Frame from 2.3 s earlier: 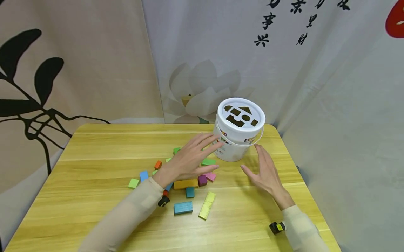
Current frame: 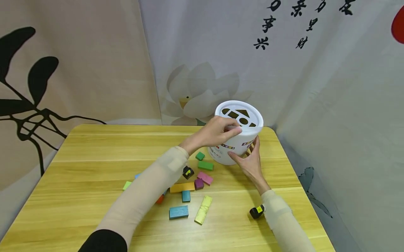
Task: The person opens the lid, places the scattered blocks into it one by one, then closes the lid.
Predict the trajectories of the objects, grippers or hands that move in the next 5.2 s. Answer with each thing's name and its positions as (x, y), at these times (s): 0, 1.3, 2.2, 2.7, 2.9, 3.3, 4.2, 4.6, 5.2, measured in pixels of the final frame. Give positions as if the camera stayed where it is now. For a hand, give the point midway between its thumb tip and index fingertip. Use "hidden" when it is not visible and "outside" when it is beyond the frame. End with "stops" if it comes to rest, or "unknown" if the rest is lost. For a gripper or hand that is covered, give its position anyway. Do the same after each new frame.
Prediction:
white toy bucket with handle: (234, 142) (232, 137) (185, 135) (142, 140) (129, 144) (103, 152) (94, 166) stops
white shape-sorter lid: (239, 117) (240, 115) (184, 110) (135, 114) (121, 117) (94, 125) (84, 140) (88, 140) (83, 141)
left hand: (238, 132) (237, 105) (172, 97) (113, 102) (96, 105) (69, 114) (58, 132) (67, 135) (92, 155)
right hand: (239, 142) (241, 139) (196, 134) (158, 137) (145, 139) (120, 146) (111, 156) stops

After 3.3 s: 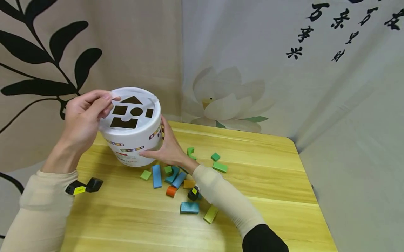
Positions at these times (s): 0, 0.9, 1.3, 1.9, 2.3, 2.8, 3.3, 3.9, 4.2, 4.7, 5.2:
white toy bucket with handle: (133, 136) (123, 147) (125, 147) (123, 147) stops
white shape-sorter lid: (129, 111) (119, 123) (122, 123) (118, 123) stops
left hand: (112, 99) (101, 113) (107, 116) (124, 137) (129, 148) (132, 160) (129, 165) (127, 166) (124, 165) (101, 152) (104, 145)
right hand: (146, 132) (137, 141) (138, 142) (138, 142) (137, 143) (136, 143) (155, 137) (134, 135) (124, 143) (123, 146) (120, 146)

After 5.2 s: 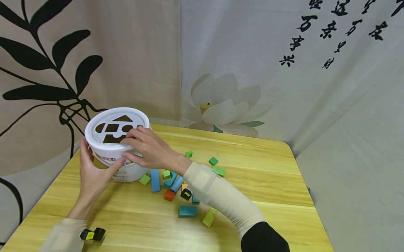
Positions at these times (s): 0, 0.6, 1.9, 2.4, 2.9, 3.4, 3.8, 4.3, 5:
white shape-sorter lid: (117, 128) (118, 128) (118, 128) (117, 118) (131, 110) (181, 123) (203, 131) (233, 142) (257, 157)
left hand: (103, 148) (109, 149) (109, 148) (109, 148) (110, 148) (100, 143) (110, 141) (120, 148) (117, 152)
right hand: (120, 149) (118, 150) (117, 150) (117, 137) (134, 129) (180, 139) (202, 147) (229, 156) (252, 165)

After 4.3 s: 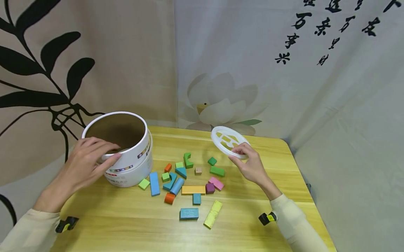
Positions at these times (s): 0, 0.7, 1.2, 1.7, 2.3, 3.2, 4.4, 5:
white shape-sorter lid: (231, 142) (256, 156) (261, 154) (262, 156) stops
long green rectangular block: (217, 171) (217, 171) (217, 171) (217, 171) (217, 171) (217, 170) (217, 162) (196, 138)
right hand: (228, 156) (251, 164) (254, 164) (255, 169) (252, 165) (216, 171) (213, 163) (193, 139)

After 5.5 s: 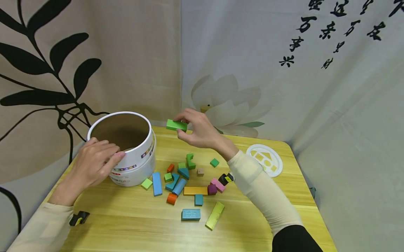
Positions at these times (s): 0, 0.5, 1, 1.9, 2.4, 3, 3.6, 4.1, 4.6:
long green rectangular block: (177, 125) (148, 120) (131, 125) hidden hidden hidden hidden hidden hidden
right hand: (174, 127) (146, 121) (129, 126) (134, 126) (172, 140) (203, 156) (208, 164) stops

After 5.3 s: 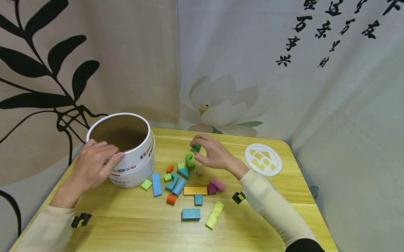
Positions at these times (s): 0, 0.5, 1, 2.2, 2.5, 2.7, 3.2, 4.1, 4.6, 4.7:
small dark green square block: (196, 148) (181, 135) (163, 125) (121, 129) hidden hidden hidden hidden hidden hidden
right hand: (190, 150) (175, 138) (157, 128) (114, 126) (116, 123) (123, 123) (157, 132) (184, 161) stops

